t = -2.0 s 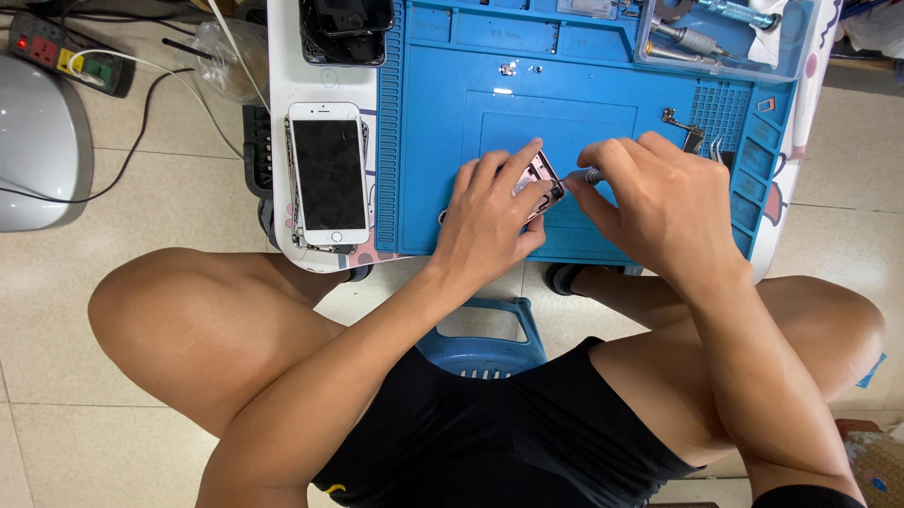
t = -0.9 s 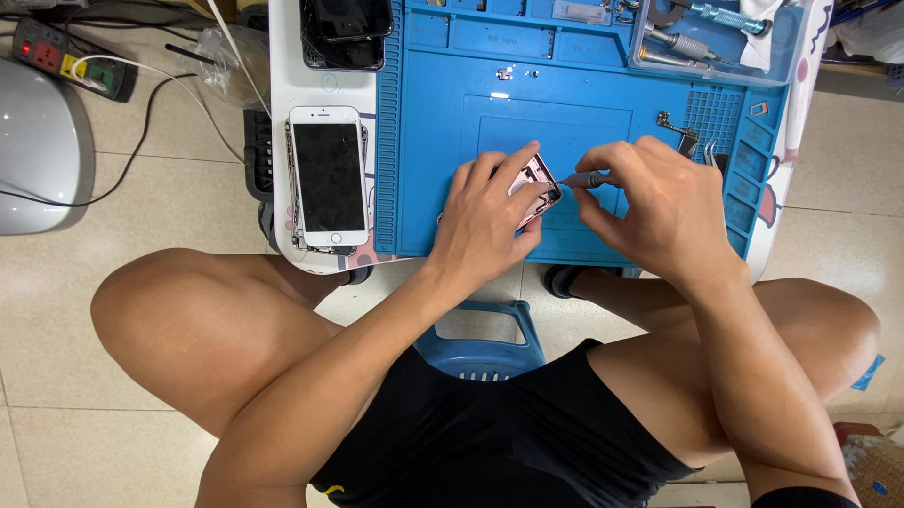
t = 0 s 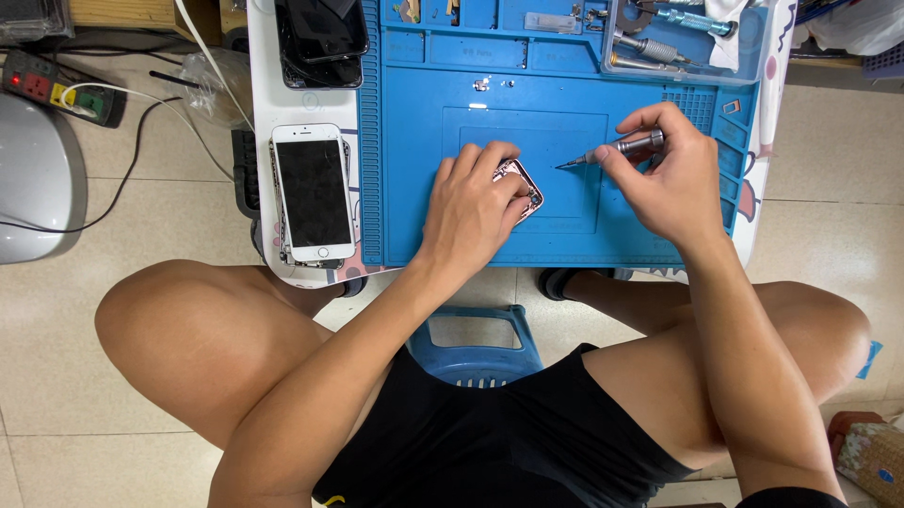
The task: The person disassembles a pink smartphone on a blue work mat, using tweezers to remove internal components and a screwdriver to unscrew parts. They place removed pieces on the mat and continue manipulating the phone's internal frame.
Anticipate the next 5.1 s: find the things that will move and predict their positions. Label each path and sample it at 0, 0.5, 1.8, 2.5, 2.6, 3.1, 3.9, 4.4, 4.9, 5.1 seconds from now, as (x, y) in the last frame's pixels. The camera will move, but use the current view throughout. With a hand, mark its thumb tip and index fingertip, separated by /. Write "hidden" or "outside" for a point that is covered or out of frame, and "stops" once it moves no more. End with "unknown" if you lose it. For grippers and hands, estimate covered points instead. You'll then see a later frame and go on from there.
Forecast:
pink smartphone housing: (487, 212) (489, 214) (495, 217) (543, 283) (543, 284) (543, 288) (545, 295) (543, 296) (535, 301) (532, 306)
silver precision screwdriver: (619, 150) (621, 121) (690, 42) stops
left hand: (524, 200)/(517, 197) (487, 143)/(482, 144) (506, 183)/(512, 163) (548, 260)/(537, 240) (551, 262)/(539, 243) (546, 271)/(541, 250) (544, 270)/(545, 244) (542, 271)/(542, 247) (533, 263)/(526, 235) (530, 261)/(521, 234)
right hand: (609, 151)/(625, 133) (608, 123)/(621, 113) (690, 42)/(682, 19) (561, 248)/(541, 246) (565, 246)/(543, 249) (569, 251)/(544, 256) (573, 245)/(550, 260) (569, 247)/(547, 264) (555, 239)/(536, 243) (554, 239)/(537, 245)

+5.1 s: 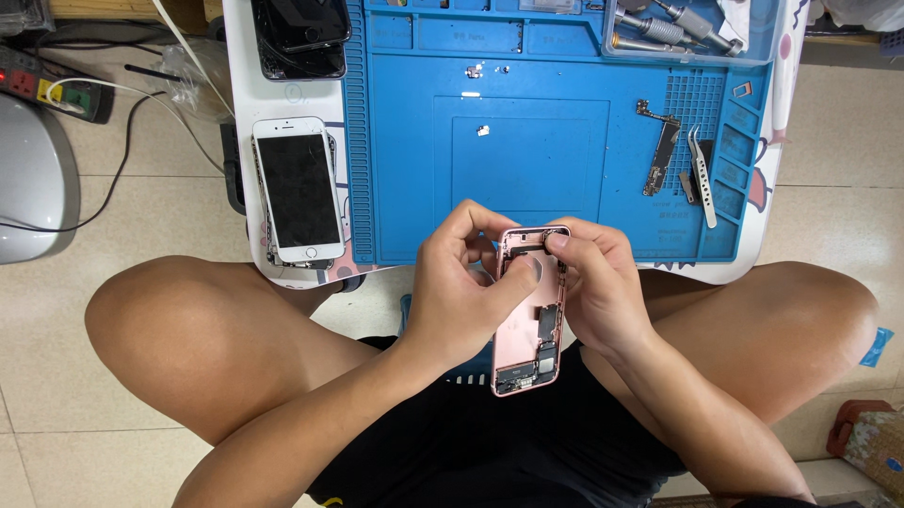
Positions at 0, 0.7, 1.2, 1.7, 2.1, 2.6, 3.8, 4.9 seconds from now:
pink smartphone housing: (530, 309) (505, 300) (508, 303) (500, 314) (498, 317) (496, 323) (508, 314) (514, 293)
left hand: (526, 263)/(516, 234) (521, 239)/(514, 226) (527, 247)/(510, 235) (517, 241)/(509, 237) (521, 244)/(516, 243) (525, 245)/(521, 249) (534, 263)/(519, 255) (523, 271)/(522, 272)
right hand: (552, 237)/(535, 244) (549, 241)/(519, 237) (544, 244)/(527, 252) (546, 236)/(530, 269) (553, 240)/(535, 281) (556, 252)/(527, 274) (546, 261)/(533, 271) (554, 271)/(530, 283)

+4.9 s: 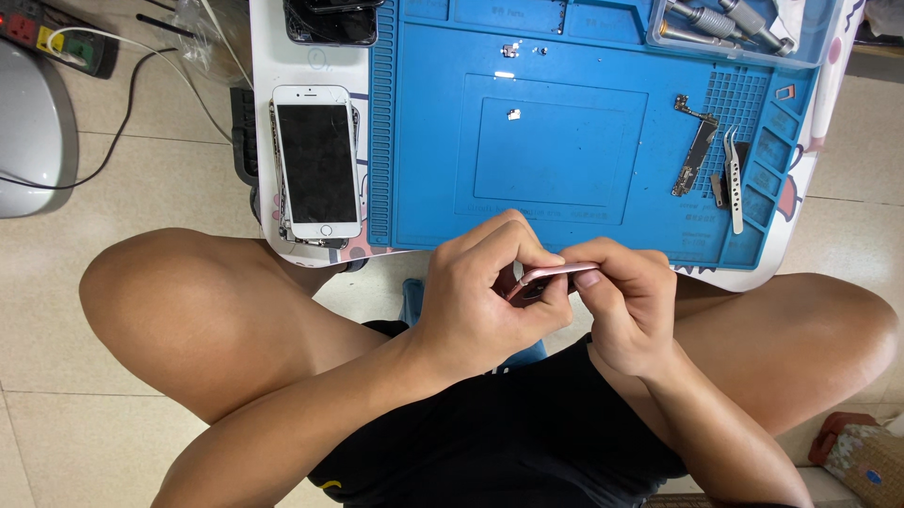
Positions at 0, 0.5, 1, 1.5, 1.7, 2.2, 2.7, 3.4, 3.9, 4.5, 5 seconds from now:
pink smartphone housing: (541, 289) (525, 312) (527, 309) (521, 296) (510, 267) (501, 237) (538, 248) (533, 269) (533, 271) (528, 271) (526, 273)
small silver metal bracket: (514, 114) (514, 114) (514, 114) (514, 114) (514, 114) (552, 151) (592, 190) (575, 206) (564, 208) hidden hidden
left hand: (555, 267)/(556, 269) (558, 267)/(549, 252) (562, 259)/(546, 244) (544, 242)/(529, 230) (526, 212)/(514, 203) (510, 184)/(499, 172) (551, 197)/(541, 175) (556, 214)/(548, 189) (557, 213)/(549, 192) stops
right hand: (583, 268)/(556, 279) (575, 259)/(549, 268) (574, 256)/(541, 263) (590, 223)/(552, 214) (583, 149)/(572, 141) (525, 118)/(522, 121) (595, 201)/(591, 184) (580, 210)/(581, 201) (573, 212)/(567, 206) (570, 209)/(570, 203) (577, 209)/(579, 200)

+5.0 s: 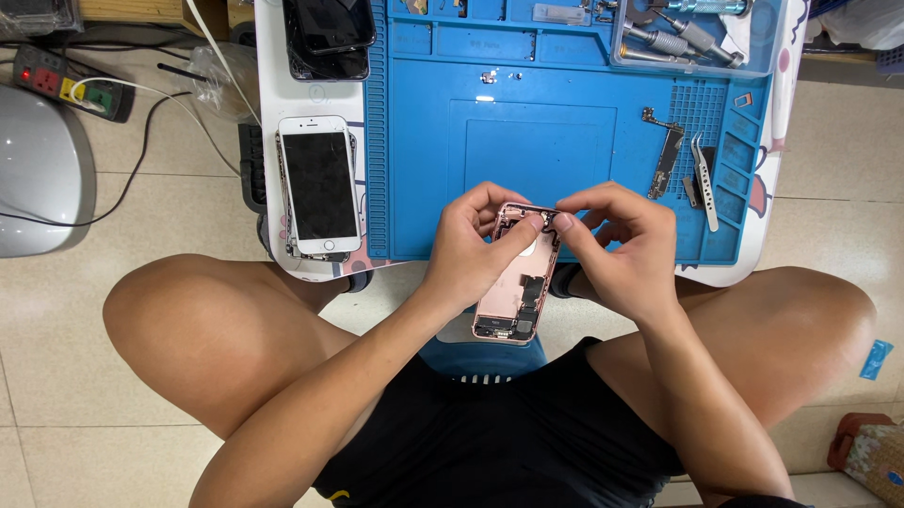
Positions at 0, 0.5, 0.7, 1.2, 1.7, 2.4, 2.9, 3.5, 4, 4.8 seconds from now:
left hand: (539, 223)/(531, 205) (538, 223)/(529, 209) (542, 227)/(531, 211) (537, 225)/(529, 212) (539, 222)/(529, 213) (535, 224)/(524, 221) (534, 223)/(522, 222) (532, 224)/(520, 227) (539, 233)/(532, 224) (541, 233)/(538, 203)

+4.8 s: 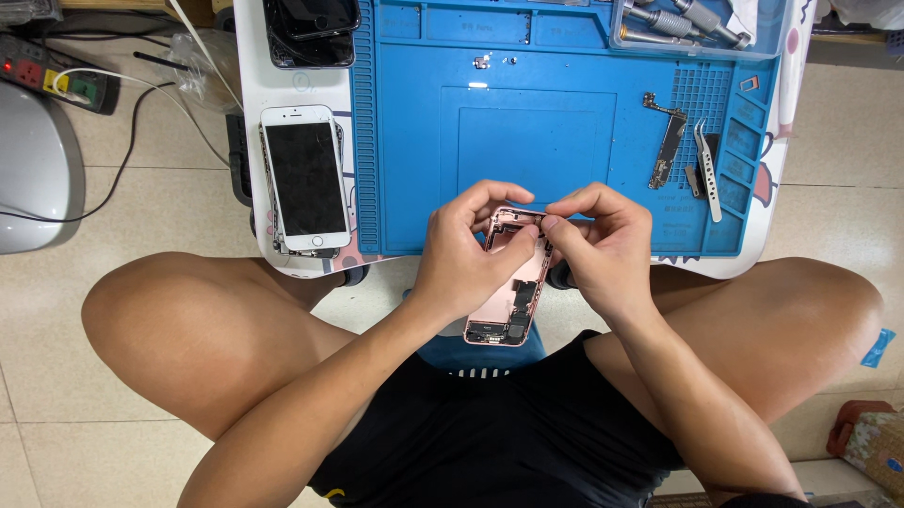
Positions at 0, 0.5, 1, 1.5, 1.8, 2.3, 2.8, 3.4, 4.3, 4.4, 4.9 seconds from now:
left hand: (536, 227)/(533, 195) (535, 227)/(532, 209) (525, 228)/(531, 208) (524, 239)/(534, 217) (523, 235)/(533, 215) (522, 240)/(537, 224) (513, 250)/(546, 247) (510, 260)/(550, 224) (519, 236)/(529, 217) stops
right hand: (552, 221)/(553, 213) (552, 222)/(552, 212) (549, 224)/(549, 216) (547, 224)/(550, 218) (546, 225)/(551, 218) (541, 232)/(553, 225) (552, 246)/(564, 235) (548, 242)/(563, 238) (537, 232)/(537, 221) stops

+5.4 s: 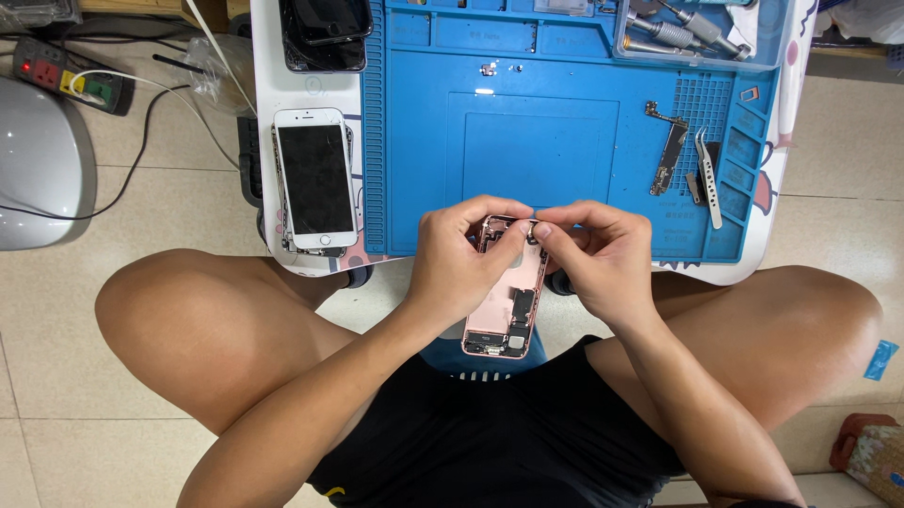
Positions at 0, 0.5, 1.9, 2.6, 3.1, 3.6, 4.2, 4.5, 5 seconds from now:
pink smartphone housing: (506, 288) (512, 243) (509, 214) (505, 204) (494, 190) (496, 188) (494, 185) (494, 186) (487, 185)
silver precision screwdriver: (705, 30) (705, 30) (705, 30) (798, 37) (638, 193) (625, 164) (621, 160) (621, 160) (628, 170)
left hand: (523, 229)/(531, 215) (526, 194)/(537, 172) (525, 168)/(524, 149) (528, 220)/(520, 160) (503, 223)/(516, 185) (513, 218)/(525, 175) (523, 187)/(522, 161) (525, 183)/(523, 159) (552, 187)/(555, 174)
right hand: (539, 228)/(538, 216) (545, 192)/(543, 178) (749, 56)/(746, 51) (782, 28)/(786, 19) (605, 186)/(624, 181) (596, 152)/(596, 151) (594, 149)/(593, 151) (593, 147)/(593, 149) (618, 157)/(600, 163)

